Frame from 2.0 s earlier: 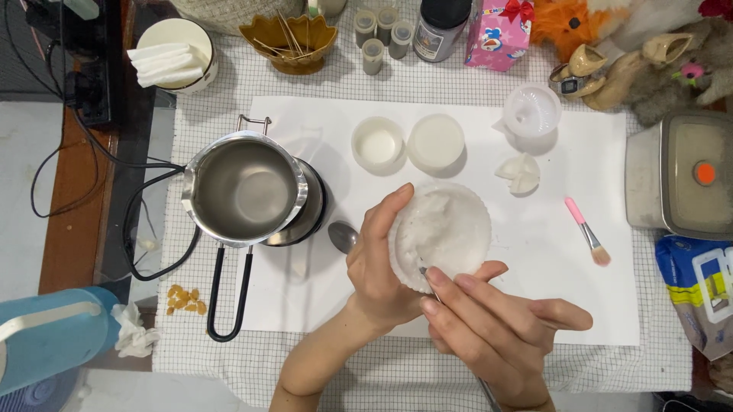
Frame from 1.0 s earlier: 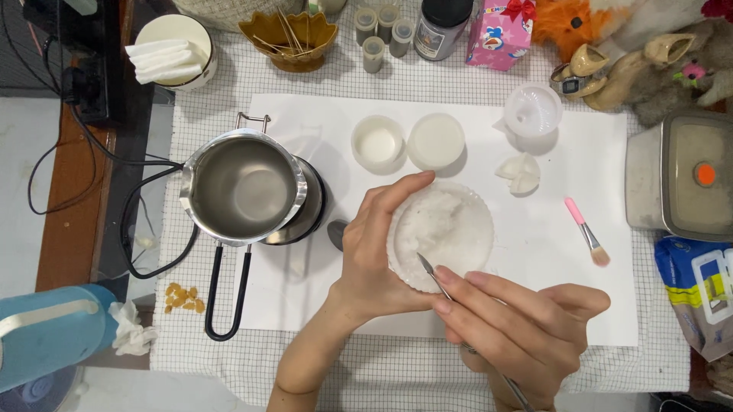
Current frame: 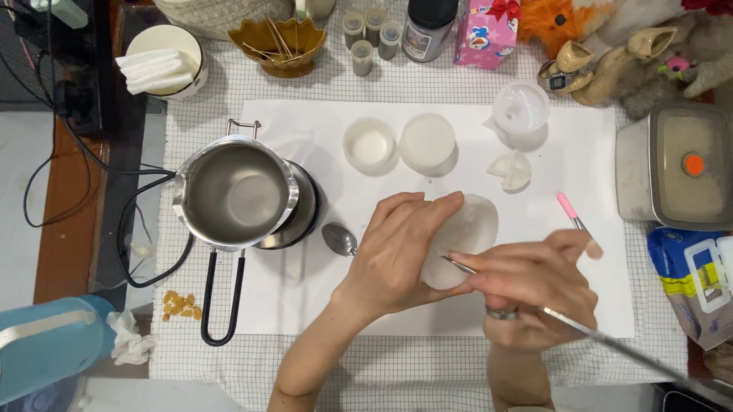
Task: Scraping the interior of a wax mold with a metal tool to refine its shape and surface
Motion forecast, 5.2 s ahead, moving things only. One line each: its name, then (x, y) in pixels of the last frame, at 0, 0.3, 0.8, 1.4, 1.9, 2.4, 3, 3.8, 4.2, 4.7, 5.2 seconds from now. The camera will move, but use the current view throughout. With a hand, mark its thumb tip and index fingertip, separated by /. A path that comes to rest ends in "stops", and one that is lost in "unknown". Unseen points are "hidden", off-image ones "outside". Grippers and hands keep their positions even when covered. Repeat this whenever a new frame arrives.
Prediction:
round white fluted wax mold: (460, 239) (457, 242) (419, 226) (424, 230) (427, 231) (447, 245) (424, 238) (414, 230) (417, 227) (439, 231) (422, 226)
long metal sculpting tool: (578, 326) (587, 266) (459, 337) (446, 340) (456, 341) (581, 254) (498, 339) (446, 337) (448, 332) (548, 277) (513, 329)
left hand: (484, 272)/(453, 202) (490, 290)/(449, 195) (444, 268)/(399, 176) (445, 247)/(389, 191) (448, 243)/(389, 195) (485, 288)/(440, 200) (447, 317)/(409, 179) (444, 253)/(382, 191) (429, 245)/(386, 191) (476, 272)/(422, 194) (439, 324)/(412, 169)
right hand: (493, 275)/(471, 279) (498, 250)/(482, 262) (427, 299)/(420, 297) (432, 294)/(413, 306) (444, 287)/(417, 294) (486, 255)/(461, 249) (463, 332)/(451, 303) (443, 308)/(415, 309) (458, 296)/(415, 296) (485, 258)/(457, 255) (469, 306)/(451, 287)

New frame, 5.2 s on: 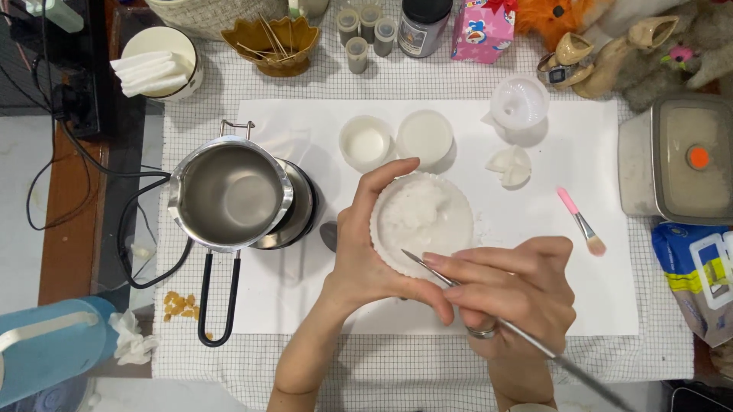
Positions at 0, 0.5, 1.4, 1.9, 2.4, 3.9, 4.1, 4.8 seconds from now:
round white fluted wax mold: (421, 225) (415, 249) (408, 257) (385, 236) (370, 236) (384, 231) (382, 235) (377, 250)
long metal sculpting tool: (515, 331) (472, 346) (498, 347) (515, 320) (434, 329) (433, 323) (429, 328) (420, 346)
left hand: (440, 325)/(411, 167) (381, 360)/(398, 190) (351, 317)/(398, 209) (318, 242)/(380, 175) (301, 241)/(377, 185) (323, 224)/(386, 183) (318, 233)/(385, 187) (314, 263)/(383, 201)
right hand: (470, 307)/(451, 288) (444, 334)/(435, 315) (455, 326)/(432, 309) (470, 298)/(459, 295) (417, 315)/(402, 298) (411, 311)/(401, 287) (407, 313)/(393, 295) (406, 342)/(393, 324)

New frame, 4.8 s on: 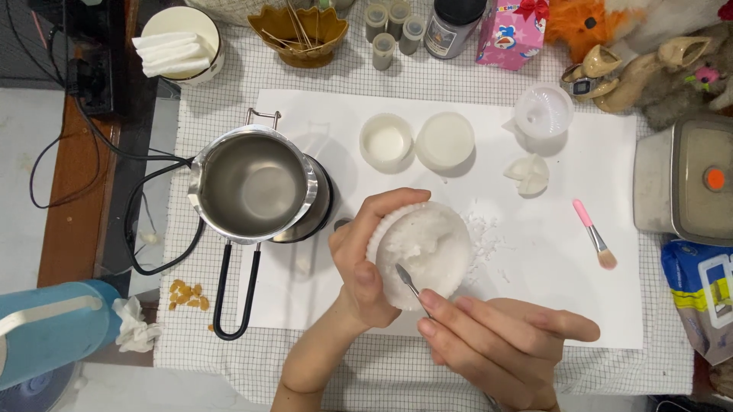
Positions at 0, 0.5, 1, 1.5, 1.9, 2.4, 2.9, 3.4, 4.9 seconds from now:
round white fluted wax mold: (419, 254) (440, 253) (443, 244) (425, 239) (419, 239) (436, 240) (453, 247) (417, 239) (424, 235)
long metal sculpting tool: (458, 355) (468, 355) (551, 331) (459, 336) (445, 344) (463, 339) (566, 323) (464, 350) (499, 339)
left hand: (361, 265)/(421, 203) (401, 277)/(437, 206) (390, 227)/(449, 196) (366, 231)/(432, 193) (372, 267)/(409, 193) (395, 260)/(424, 196) (405, 224)/(463, 184) (363, 218)/(428, 192) (368, 219)/(438, 187)
right hand: (447, 351)/(426, 330) (455, 356)/(446, 327) (505, 311)/(480, 290) (442, 320)/(425, 304) (437, 315)/(414, 310) (455, 310)/(439, 295) (503, 271)/(475, 273) (452, 333)/(443, 325) (468, 312)/(444, 293)

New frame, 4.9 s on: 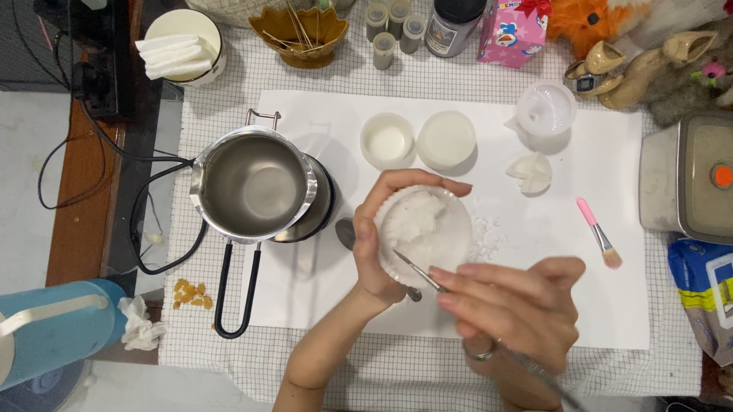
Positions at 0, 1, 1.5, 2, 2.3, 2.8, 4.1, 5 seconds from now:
round white fluted wax mold: (423, 236) (412, 238) (435, 250) (416, 233) (416, 239) (405, 240) (417, 231) (407, 243)
long metal sculpting tool: (498, 341) (442, 352) (543, 299) (454, 344) (446, 344) (438, 348) (460, 338) (451, 351)
left hand: (366, 220)/(437, 188) (356, 257)/(409, 189) (394, 267)/(441, 204) (348, 217)/(413, 176) (348, 229)/(422, 191) (345, 250)/(404, 198) (356, 210)/(421, 171) (338, 231)/(418, 197)
right hand: (467, 314)/(444, 294) (429, 350)/(414, 327) (500, 292)/(474, 289) (438, 331)/(427, 315) (428, 333)/(416, 314) (424, 345)/(410, 328) (447, 323)/(427, 303) (438, 335)/(422, 328)

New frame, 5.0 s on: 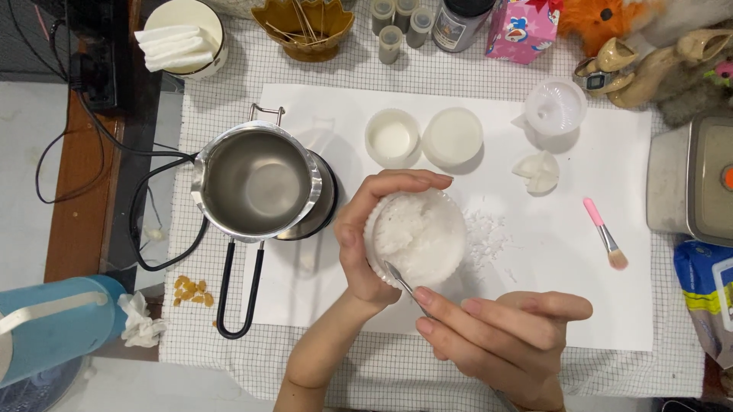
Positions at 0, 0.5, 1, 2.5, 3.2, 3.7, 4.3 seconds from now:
round white fluted wax mold: (416, 238) (415, 243) (420, 235) (477, 245) (435, 201) (461, 213) (482, 228)
long metal sculpting tool: (458, 349) (458, 342) (527, 351) (637, 262) (537, 292) (591, 251) (631, 277)
left hand: (345, 225)/(426, 192) (343, 231)/(425, 198) (352, 223)/(420, 187) (470, 234)/(492, 205) (407, 172)/(422, 134) (437, 191)/(457, 149) (470, 226)/(481, 181)
right hand: (446, 332)/(429, 325) (448, 302)/(427, 315) (502, 341)/(474, 317) (595, 237)/(547, 253) (520, 275)/(517, 266) (519, 245)/(527, 245) (512, 277)/(583, 283)

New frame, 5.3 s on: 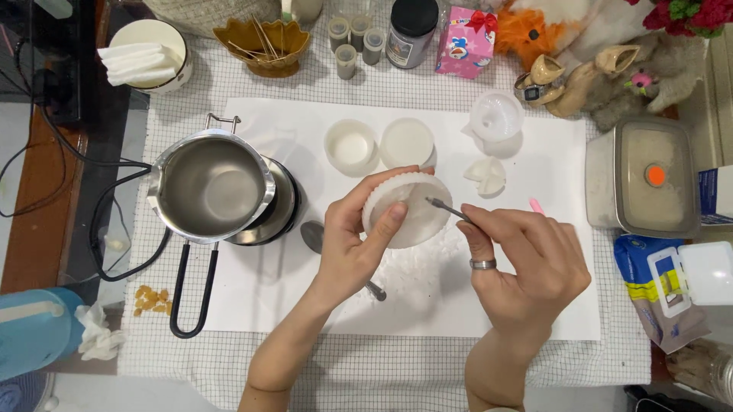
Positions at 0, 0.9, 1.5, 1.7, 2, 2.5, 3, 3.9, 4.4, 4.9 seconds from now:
round white fluted wax mold: (408, 209) (410, 208) (406, 203) (402, 199) (404, 200) (395, 187) (394, 175) (401, 184) (421, 223) (422, 235)
long metal sculpting tool: (504, 238) (469, 260) (451, 262) (462, 241) (508, 217) (494, 234) (506, 243) (521, 245) (515, 255) (514, 270)
left hand: (405, 205)/(417, 172) (403, 210)/(406, 171) (394, 212)/(391, 173) (395, 205)/(393, 169) (399, 203)/(412, 173) (399, 201)/(391, 149) (409, 207)/(382, 138) (419, 231)/(390, 152) (413, 222)/(423, 191) (419, 230)/(434, 206)
right hand: (466, 214)/(471, 211) (452, 235)/(449, 233) (460, 246)/(431, 226) (450, 215)/(433, 214) (468, 193)/(459, 209) (458, 207)/(451, 214) (463, 217)/(455, 226) (483, 220)/(488, 223) (471, 226)/(479, 230) (460, 238)/(471, 246)

